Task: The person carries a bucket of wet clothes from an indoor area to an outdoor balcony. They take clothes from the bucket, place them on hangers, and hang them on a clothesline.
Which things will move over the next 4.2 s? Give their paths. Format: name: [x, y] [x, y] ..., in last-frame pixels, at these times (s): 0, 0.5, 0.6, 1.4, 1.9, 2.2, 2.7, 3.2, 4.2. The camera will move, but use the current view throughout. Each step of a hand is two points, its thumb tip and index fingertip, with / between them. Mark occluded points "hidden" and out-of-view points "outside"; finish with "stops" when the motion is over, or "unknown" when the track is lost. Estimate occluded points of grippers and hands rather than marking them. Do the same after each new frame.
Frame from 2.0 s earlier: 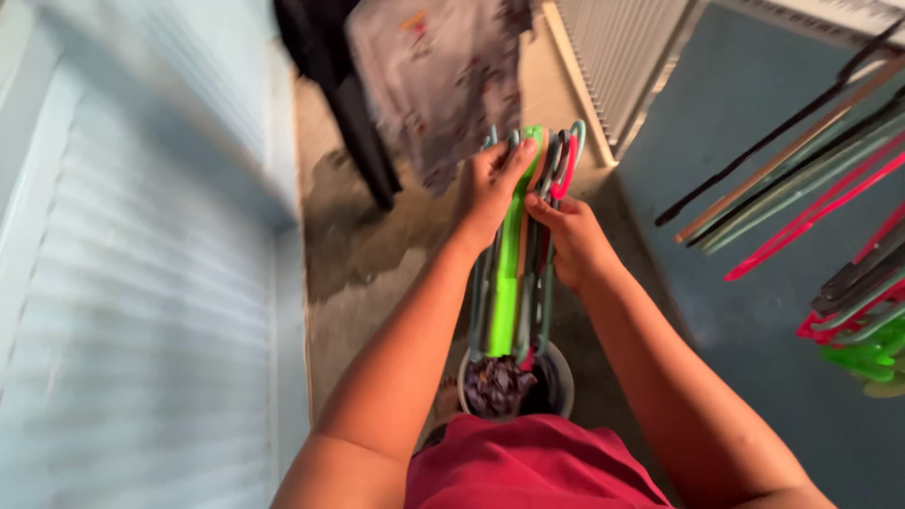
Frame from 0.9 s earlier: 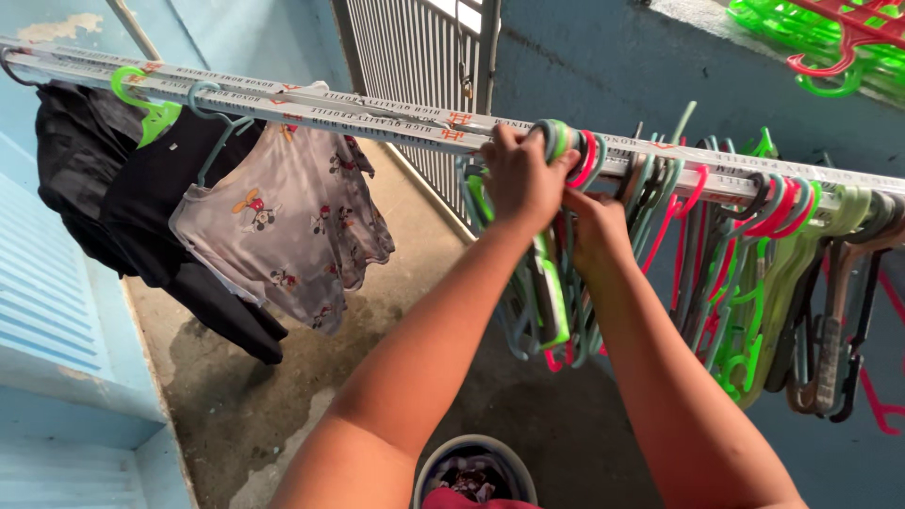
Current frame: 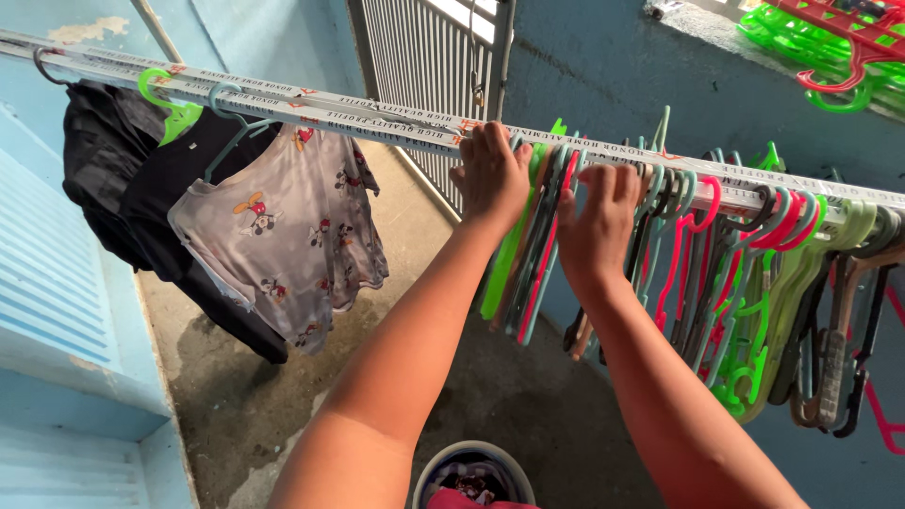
bunch of colorful plastic hangers: [529, 240] [548, 250] [571, 256] [663, 302] stops
purple and brown patterned garment: [467, 482] [467, 482] [467, 482] [467, 482] [467, 482] [467, 482] [467, 482] [451, 508] [470, 491]
left hand: [528, 145]/[509, 134] [561, 167]/[573, 143] [581, 172]/[596, 146] [595, 254]/[605, 227] [425, 413]/[429, 403] [379, 473]/[383, 463] outside/[386, 505] outside/[404, 505] [414, 451]/[425, 445]
right hand: [565, 194]/[585, 173] [579, 191]/[585, 142] [602, 197]/[607, 146] [642, 263]/[632, 232] [455, 399]/[444, 397] [446, 483]/[445, 475] outside outside [508, 480]/[504, 458]

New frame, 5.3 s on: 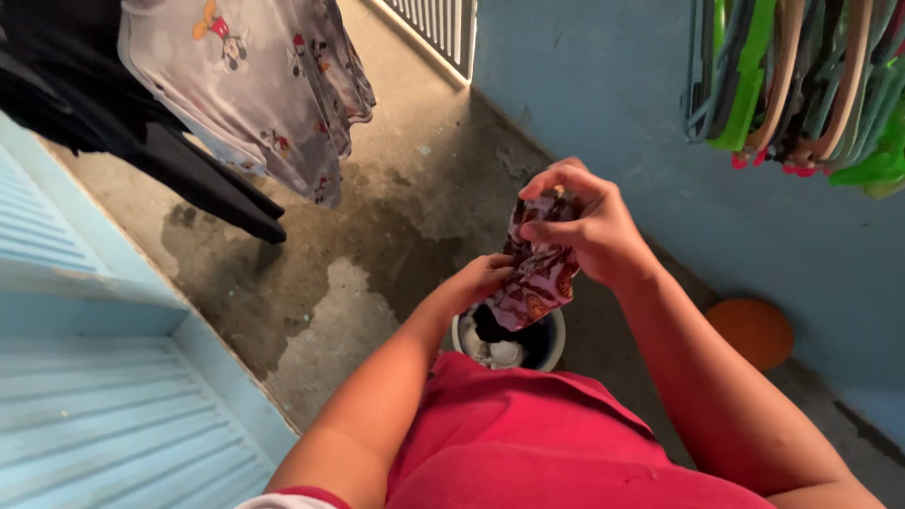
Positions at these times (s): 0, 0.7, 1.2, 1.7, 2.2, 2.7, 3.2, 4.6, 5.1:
purple and brown patterned garment: [536, 266] [525, 250] [504, 244] [543, 259] [519, 235] [531, 219] [531, 206] [564, 165] [611, 124]
left hand: [514, 275]/[527, 268] [457, 223]/[452, 206] [434, 221]/[451, 198] [543, 242]/[532, 234] [531, 197]/[531, 181] [488, 177]/[503, 187] [508, 212]/[511, 203] [623, 82]/[625, 56] outside
right hand: [527, 237]/[532, 203] [625, 213]/[608, 197] [598, 224]/[579, 225] [562, 207]/[535, 201] [578, 195]/[568, 198] [569, 180]/[580, 143] [567, 151]/[573, 151] [656, 31]/[667, 2] [754, 1]/outside

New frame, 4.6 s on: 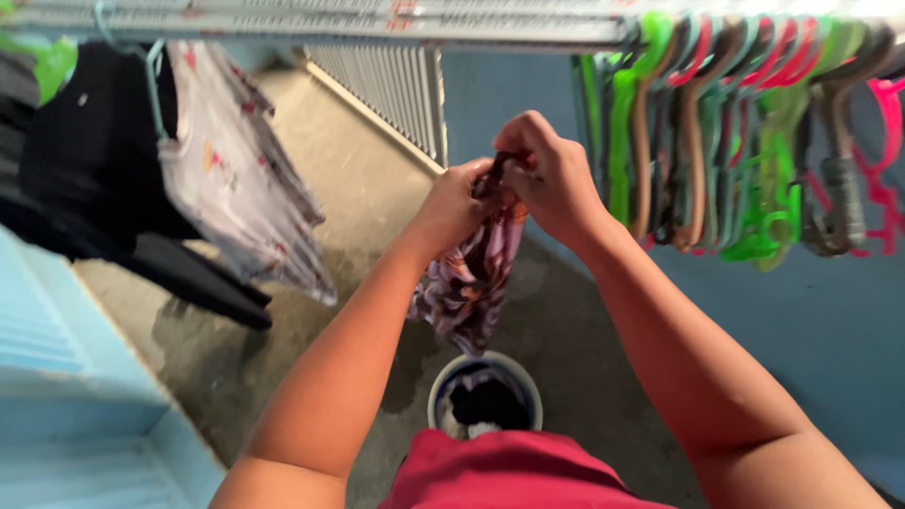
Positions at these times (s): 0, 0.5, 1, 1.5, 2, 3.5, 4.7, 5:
purple and brown patterned garment: [474, 262] [513, 224] [518, 226] [498, 237] [492, 244] [436, 363] [416, 361] [424, 369]
gray plastic hanger: hidden [594, 133] [594, 133] [594, 133] [598, 140] [483, 284] [469, 317] [440, 316]
left hand: [504, 196]/[505, 175] [551, 131]/[540, 127] [557, 137]/[550, 125] [536, 144]/[533, 130] [519, 154]/[515, 148] [352, 356]/[358, 352] [389, 349]/[384, 286] [406, 330]/[404, 330]
right hand: [511, 162]/[513, 142] [610, 126]/[622, 117] [599, 139]/[594, 125] [583, 126]/[613, 93] [602, 109]/[616, 87] [492, 306]/[489, 264] [483, 314]/[469, 302] [446, 314]/[436, 303]

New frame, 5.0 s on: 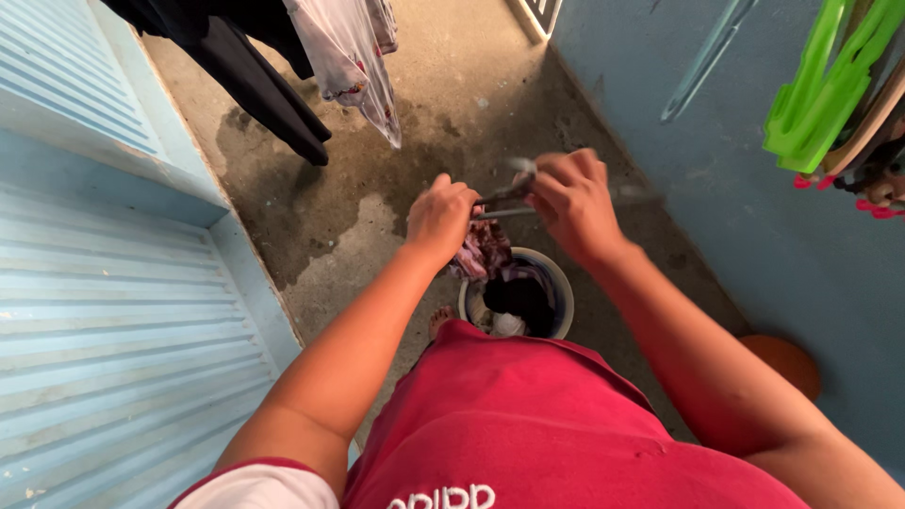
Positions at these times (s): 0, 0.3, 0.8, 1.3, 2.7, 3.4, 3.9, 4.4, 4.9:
purple and brown patterned garment: [481, 250] [476, 253] [472, 249] [447, 247] outside outside [397, 5] stops
gray plastic hanger: [530, 201] [513, 145] [495, 153] [449, 218] outside outside hidden hidden hidden
left hand: [478, 205]/[476, 205] [475, 190]/[465, 202] [457, 187]/[452, 213] [406, 225]/[389, 231] outside outside outside [471, 253]/[468, 249] [487, 297]/[485, 296]
right hand: [533, 200]/[527, 184] [507, 244]/[501, 233] [499, 227]/[500, 214] [550, 220]/[542, 186] outside outside [379, 6]/outside [521, 271]/[515, 266] [534, 338]/[528, 319]

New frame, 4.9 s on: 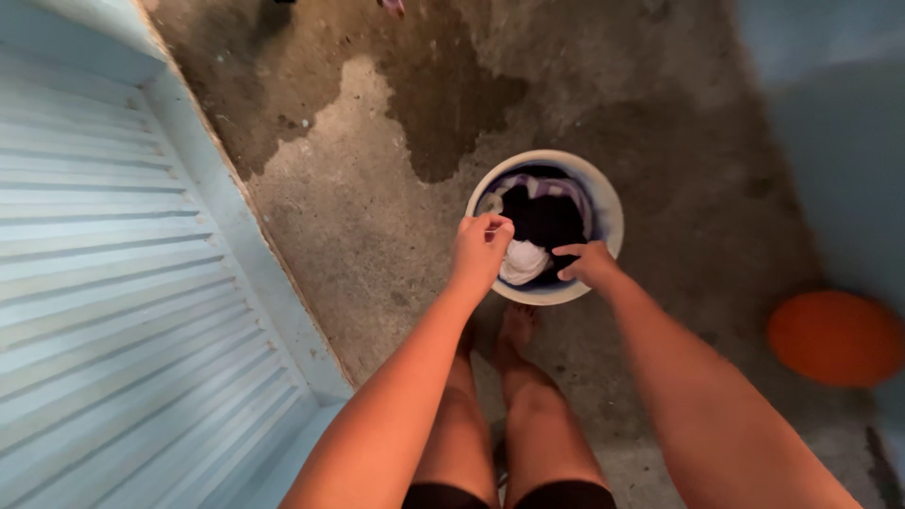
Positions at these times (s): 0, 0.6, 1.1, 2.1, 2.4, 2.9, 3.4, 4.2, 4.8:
small black garment: [546, 222] [541, 222] [566, 276] hidden hidden outside outside [627, 213] [548, 217]
bright green plastic hanger: hidden hidden hidden hidden hidden hidden hidden [766, 134] [690, 143]
left hand: [509, 226]/[506, 223] [520, 263]/[503, 222] [571, 221]/[545, 161] unknown
right hand: [563, 281]/[558, 253] [555, 255]/[557, 241] [610, 217]/[632, 177] unknown

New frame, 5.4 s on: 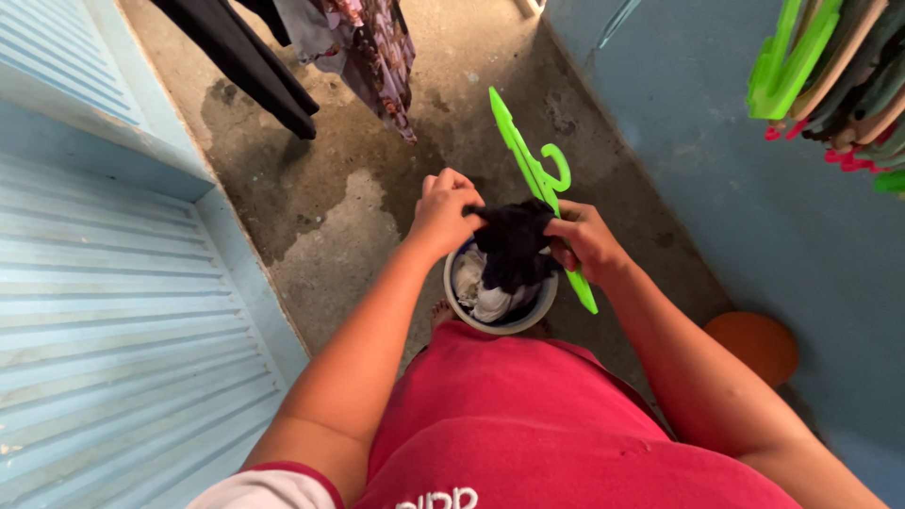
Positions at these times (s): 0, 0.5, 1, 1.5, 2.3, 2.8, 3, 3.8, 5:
small black garment: [513, 243] [498, 230] [498, 226] [522, 218] [467, 229] [493, 246] [485, 253] [470, 234] [489, 231]
bright green plastic hanger: [543, 195] [569, 179] [569, 145] [553, 135] [577, 210] [514, 158] [536, 157] [472, 191] [485, 185]
left hand: [481, 220]/[480, 206] [517, 188]/[515, 191] [471, 201]/[464, 195] [509, 205]/[517, 184] [437, 208]/[443, 195] [491, 196]/[473, 200] [510, 192]/[493, 201] [439, 203]/[419, 207] [456, 213]/[452, 178]
right hand: [547, 228]/[541, 222] [545, 228]/[545, 196] [548, 172]/[544, 169] [540, 171]/[541, 169] [573, 212]/[577, 201] [536, 211]/[535, 202] [506, 238]/[509, 216] [565, 215]/[613, 164] [519, 187]/[517, 171]

